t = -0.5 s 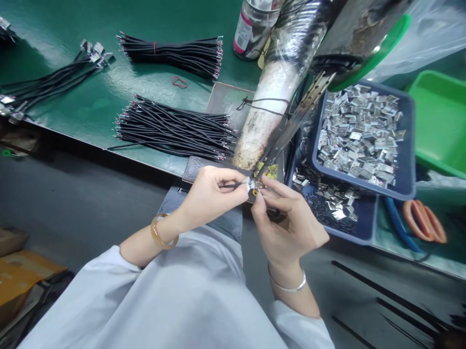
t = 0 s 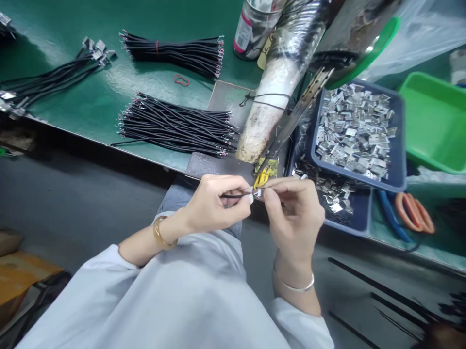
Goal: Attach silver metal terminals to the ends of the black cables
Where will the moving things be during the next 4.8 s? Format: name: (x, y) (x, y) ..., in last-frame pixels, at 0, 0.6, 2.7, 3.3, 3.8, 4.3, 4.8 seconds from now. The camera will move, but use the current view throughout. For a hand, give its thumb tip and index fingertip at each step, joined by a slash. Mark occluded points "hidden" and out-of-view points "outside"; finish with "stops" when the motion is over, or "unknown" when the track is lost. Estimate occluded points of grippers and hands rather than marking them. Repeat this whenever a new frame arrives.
black cable: hidden hidden hidden (202, 152) (148, 15) (204, 178) (225, 185)
thin solder wire: (268, 184) (279, 204) (315, 183) (326, 123) (347, 175) (329, 127) (325, 119)
right hand: (263, 188)/(267, 194) (289, 199)/(288, 199) (315, 188)/(321, 199) (297, 183)/(299, 185) (318, 196)/(320, 201) (311, 189)/(311, 194) (313, 185)/(313, 190)

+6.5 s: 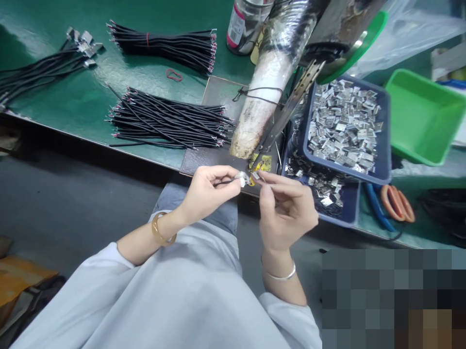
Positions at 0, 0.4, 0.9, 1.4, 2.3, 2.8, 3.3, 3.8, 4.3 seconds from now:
black cable: (222, 181) (223, 175) (224, 174) (224, 175) (227, 171) (225, 177) (221, 181) (221, 178) (223, 199)
silver metal terminal: (256, 176) (256, 172) (254, 171) (255, 171) (256, 171) (255, 176) (253, 176) (253, 174) (256, 216)
thin solder wire: (259, 181) (254, 180) (253, 178) (253, 179) (254, 177) (258, 181) (262, 182) (255, 180) (329, 170)
left hand: (250, 185)/(244, 188) (247, 176)/(240, 185) (244, 173)/(240, 185) (244, 173)/(243, 184) (245, 171)/(248, 182) (247, 180)/(249, 185) (245, 180)/(244, 181) (243, 177)/(246, 179) (252, 220)/(242, 213)
right hand: (259, 187)/(260, 187) (252, 183)/(251, 191) (251, 181)/(251, 190) (247, 182)/(249, 192) (253, 178)/(254, 183) (253, 183)/(255, 190) (253, 182)/(254, 188) (250, 180)/(252, 188) (348, 214)/(330, 208)

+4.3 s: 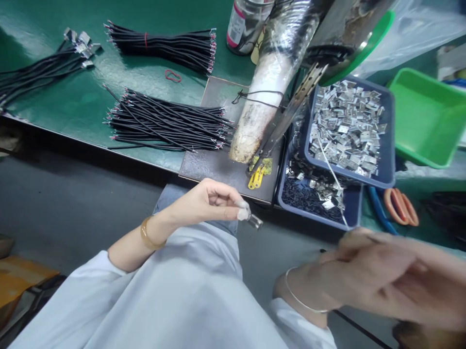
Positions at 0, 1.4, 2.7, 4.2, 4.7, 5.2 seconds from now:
black cable: (222, 204) (228, 198) (227, 184) (194, 194) (197, 197) (204, 187)
silver metal terminal: (256, 222) (251, 193) (253, 182) (223, 198) (226, 203) (232, 182)
thin solder wire: (331, 174) (257, 191) (256, 183) (274, 179) stops
left hand: (252, 226)/(242, 218) (239, 195)/(233, 208) (241, 180)/(246, 188) (214, 197)/(215, 201) (217, 203)/(217, 206) (228, 196)/(222, 191)
right hand: (350, 220)/(331, 214) (253, 192)/(247, 201) (255, 186)/(253, 189) unknown

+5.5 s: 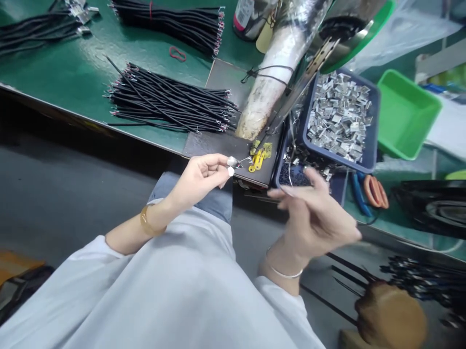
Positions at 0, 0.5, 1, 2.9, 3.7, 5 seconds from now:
black cable: (216, 169) (162, 109) (201, 181) (222, 173) (228, 162) (228, 157)
silver metal terminal: (246, 160) (135, 71) (147, 158) hidden hidden hidden
silver metal terminal: hidden hidden hidden hidden (256, 166) (259, 156)
thin solder wire: (290, 174) (264, 168) (282, 168) (366, 105) (261, 174) (258, 162)
left hand: (244, 175)/(234, 174) (174, 97)/(189, 107) (221, 193)/(249, 184) (247, 174)/(241, 175) (267, 161)/(247, 171) (249, 159)/(245, 168)
right hand: (285, 194)/(273, 192) (232, 197)/(229, 205) (235, 196)/(234, 206) (418, 98)/(392, 134) (255, 176)/(258, 176) (255, 169)/(257, 173)

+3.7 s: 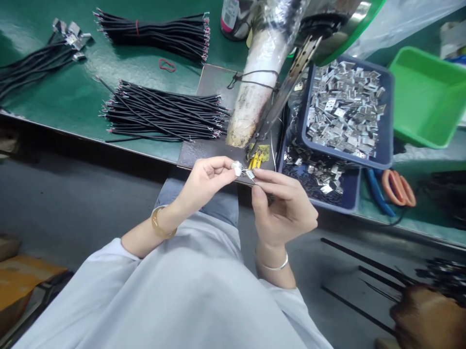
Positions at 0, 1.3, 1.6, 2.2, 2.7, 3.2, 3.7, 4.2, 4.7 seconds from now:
black cable: (221, 173) (222, 166) (223, 162) (225, 166) (226, 163) (226, 173) (221, 170) (227, 163) (233, 181)
silver metal terminal: (250, 174) (254, 162) (256, 158) (256, 165) (254, 160) (253, 170) (252, 168) (254, 160) (255, 178)
thin solder wire: (255, 183) (253, 169) (253, 166) (254, 170) (252, 165) (260, 166) (253, 172) (251, 165) (263, 157)
left hand: (258, 171)/(242, 179) (243, 166)/(241, 175) (243, 161)/(243, 170) (242, 170)/(245, 175) (241, 164)/(248, 169) (243, 174)/(243, 175) (241, 168)/(245, 176) (242, 162)/(247, 166) (242, 178)/(247, 185)
right hand: (250, 184)/(252, 185) (252, 175)/(252, 181) (251, 173)/(251, 179) (251, 175)/(252, 179) (252, 171)/(251, 173) (257, 173)/(257, 176) (251, 174)/(251, 179) (249, 170)/(251, 174) (260, 169)/(263, 176)

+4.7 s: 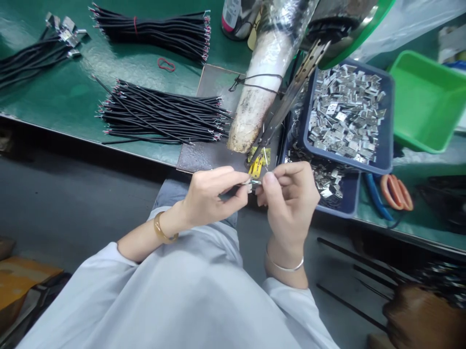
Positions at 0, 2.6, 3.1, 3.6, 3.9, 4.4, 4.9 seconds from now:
black cable: hidden hidden (191, 141) (139, 79) (202, 175) (224, 185) (218, 179)
silver metal terminal: hidden hidden hidden hidden hidden (253, 176) (268, 174)
thin solder wire: (265, 162) (352, 179) (357, 178) (363, 177) (368, 176) (252, 182) (276, 178)
right hand: (262, 174)/(265, 181) (336, 193)/(338, 200) unknown

